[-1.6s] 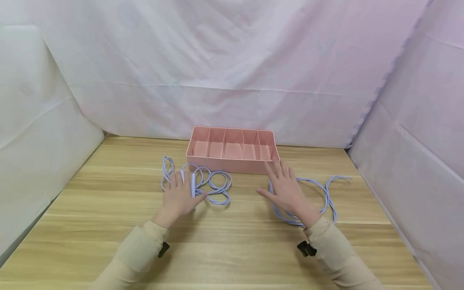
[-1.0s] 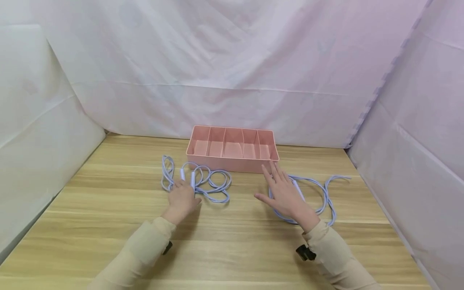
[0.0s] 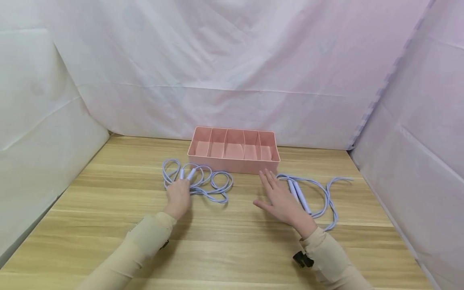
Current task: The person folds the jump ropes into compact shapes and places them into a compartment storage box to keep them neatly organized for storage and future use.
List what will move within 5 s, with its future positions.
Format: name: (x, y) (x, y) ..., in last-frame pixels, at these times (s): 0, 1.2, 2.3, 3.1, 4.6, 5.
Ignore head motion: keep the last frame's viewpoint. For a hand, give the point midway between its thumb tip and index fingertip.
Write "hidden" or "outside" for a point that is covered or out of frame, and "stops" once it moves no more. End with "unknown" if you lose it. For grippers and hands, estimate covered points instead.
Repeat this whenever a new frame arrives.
light blue jump rope: (191, 176) (211, 190) (211, 194) (175, 134) (212, 195) (207, 178)
left hand: (183, 190) (210, 203) (214, 212) (182, 141) (201, 196) (198, 189)
right hand: (258, 187) (222, 165) (225, 162) (212, 157) (210, 182) (210, 178)

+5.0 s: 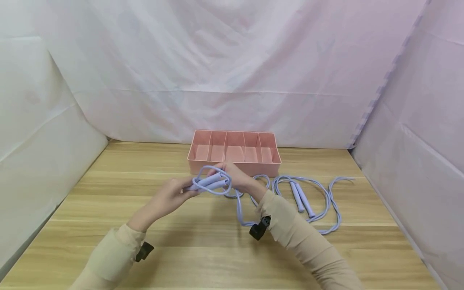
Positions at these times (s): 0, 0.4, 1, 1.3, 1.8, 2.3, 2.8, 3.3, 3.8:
light blue jump rope: (209, 182) (202, 180) (201, 178) (203, 176) (195, 170) (185, 161) (187, 163) (203, 190) (215, 198)
left hand: (199, 194) (197, 189) (198, 189) (199, 187) (194, 181) (182, 174) (182, 177) (194, 203) (202, 209)
right hand: (211, 182) (202, 190) (202, 189) (202, 189) (207, 190) (219, 193) (224, 187) (212, 181) (209, 170)

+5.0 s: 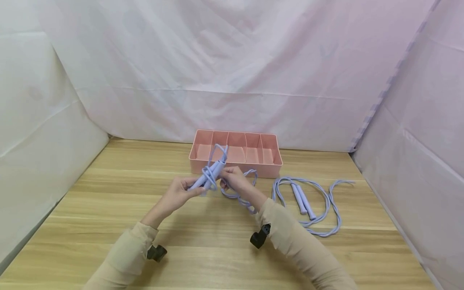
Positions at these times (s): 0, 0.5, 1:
light blue jump rope: (209, 176) (202, 165) (185, 160)
left hand: (206, 187) (199, 177) (185, 171)
right hand: (216, 177) (218, 191) (212, 189)

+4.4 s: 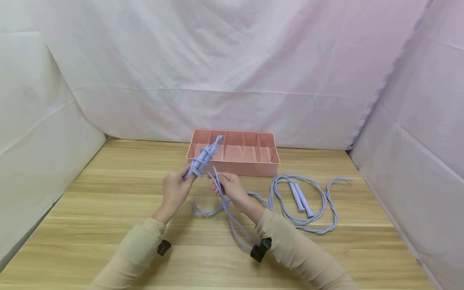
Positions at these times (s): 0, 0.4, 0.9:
light blue jump rope: (202, 160) (186, 153) (171, 149)
left hand: (195, 169) (180, 162) (167, 162)
right hand: (213, 176) (211, 186) (220, 192)

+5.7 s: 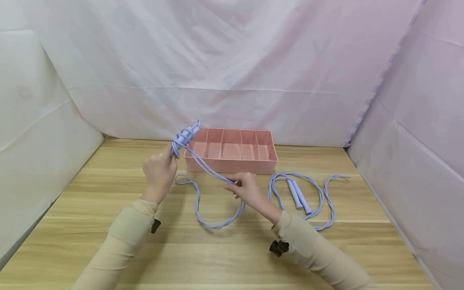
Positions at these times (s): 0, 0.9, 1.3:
light blue jump rope: (183, 139) (207, 170) hidden
left hand: (170, 152) (191, 177) unknown
right hand: (224, 184) (222, 164) unknown

